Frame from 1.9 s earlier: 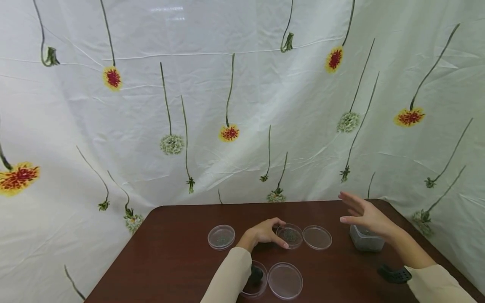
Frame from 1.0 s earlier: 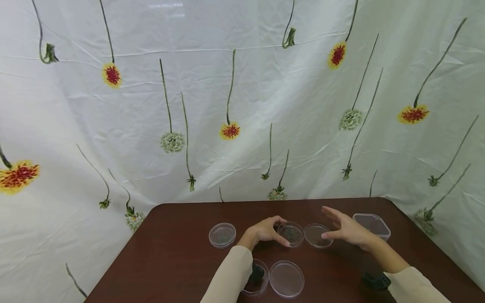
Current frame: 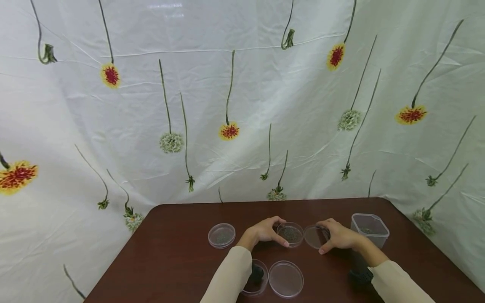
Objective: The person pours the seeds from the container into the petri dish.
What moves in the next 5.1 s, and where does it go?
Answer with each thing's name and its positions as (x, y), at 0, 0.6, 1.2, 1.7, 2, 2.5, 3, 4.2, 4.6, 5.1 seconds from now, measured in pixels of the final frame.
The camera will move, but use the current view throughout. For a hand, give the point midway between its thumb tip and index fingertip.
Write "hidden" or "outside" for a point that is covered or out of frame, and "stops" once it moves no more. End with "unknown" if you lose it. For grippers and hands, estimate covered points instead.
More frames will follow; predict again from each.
clear round petri dish lid: (317, 236) (316, 231) (309, 225) (300, 223) (295, 226) (290, 231) stops
left hand: (278, 233) (278, 233) (278, 233) (278, 232) (277, 233) (277, 233) (278, 233) (278, 230) (276, 225) (263, 222)
right hand: (308, 237) (304, 228) (296, 220) (286, 221) (282, 224) (283, 229) (284, 229) (283, 227) (288, 224) (301, 212)

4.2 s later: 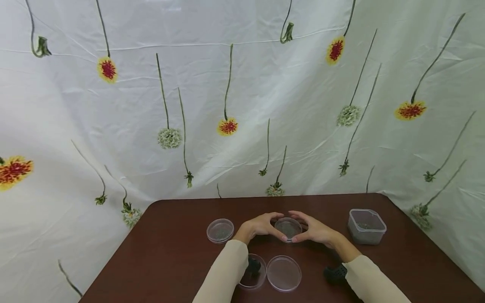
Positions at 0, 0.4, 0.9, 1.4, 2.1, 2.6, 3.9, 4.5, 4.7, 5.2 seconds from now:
square plastic seed container: (367, 226) (367, 226) (367, 226) (367, 226) (367, 226) (367, 226) (357, 222) (342, 218) (338, 218) (323, 219)
left hand: (276, 226) (274, 221) (261, 218) (241, 237) (236, 266) stops
right hand: (281, 223) (286, 219) (300, 208) (319, 205) (354, 202) (357, 216) (347, 215) (332, 211) (327, 211) (313, 214)

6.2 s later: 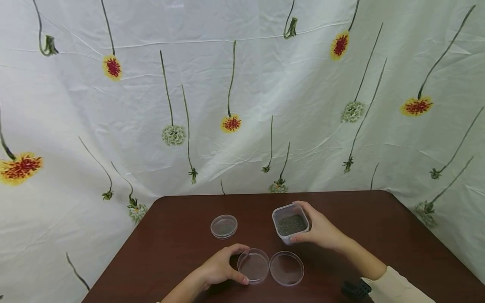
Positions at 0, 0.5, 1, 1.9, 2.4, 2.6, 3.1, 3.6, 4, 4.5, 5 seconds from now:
square plastic seed container: (292, 223) (279, 225) (272, 230) (266, 236) (264, 239) stops
right hand: (281, 219) (268, 223) (261, 230) (254, 236) (254, 239) stops

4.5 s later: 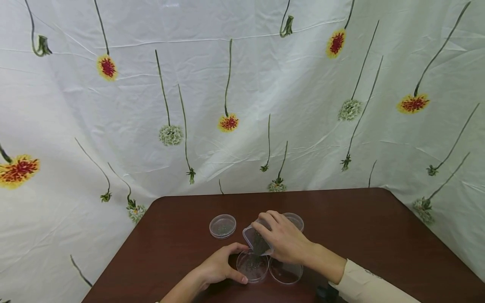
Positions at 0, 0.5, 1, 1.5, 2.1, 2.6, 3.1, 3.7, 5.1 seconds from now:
square plastic seed container: (260, 237) (259, 238) (260, 237) (261, 232) (262, 229) (261, 230) (269, 226) (297, 220) (350, 232)
right hand: (249, 239) (249, 240) (250, 235) (251, 231) (251, 227) (252, 222) (260, 219) (288, 213) (341, 223)

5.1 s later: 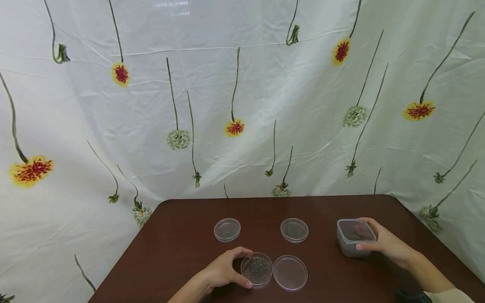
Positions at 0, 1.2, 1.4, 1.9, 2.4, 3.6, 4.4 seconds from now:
right hand: (346, 228) (354, 216) (355, 209) (339, 210) (312, 226) (293, 267) (284, 260)

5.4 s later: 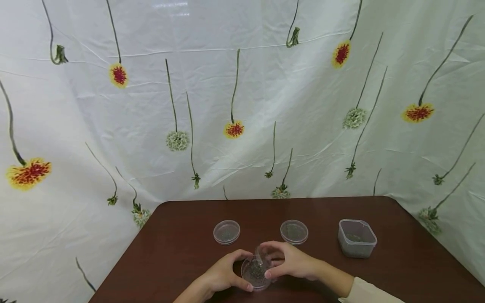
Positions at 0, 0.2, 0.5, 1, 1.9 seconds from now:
clear round petri dish lid: (264, 260) (261, 264) (259, 269) (258, 270) (257, 272)

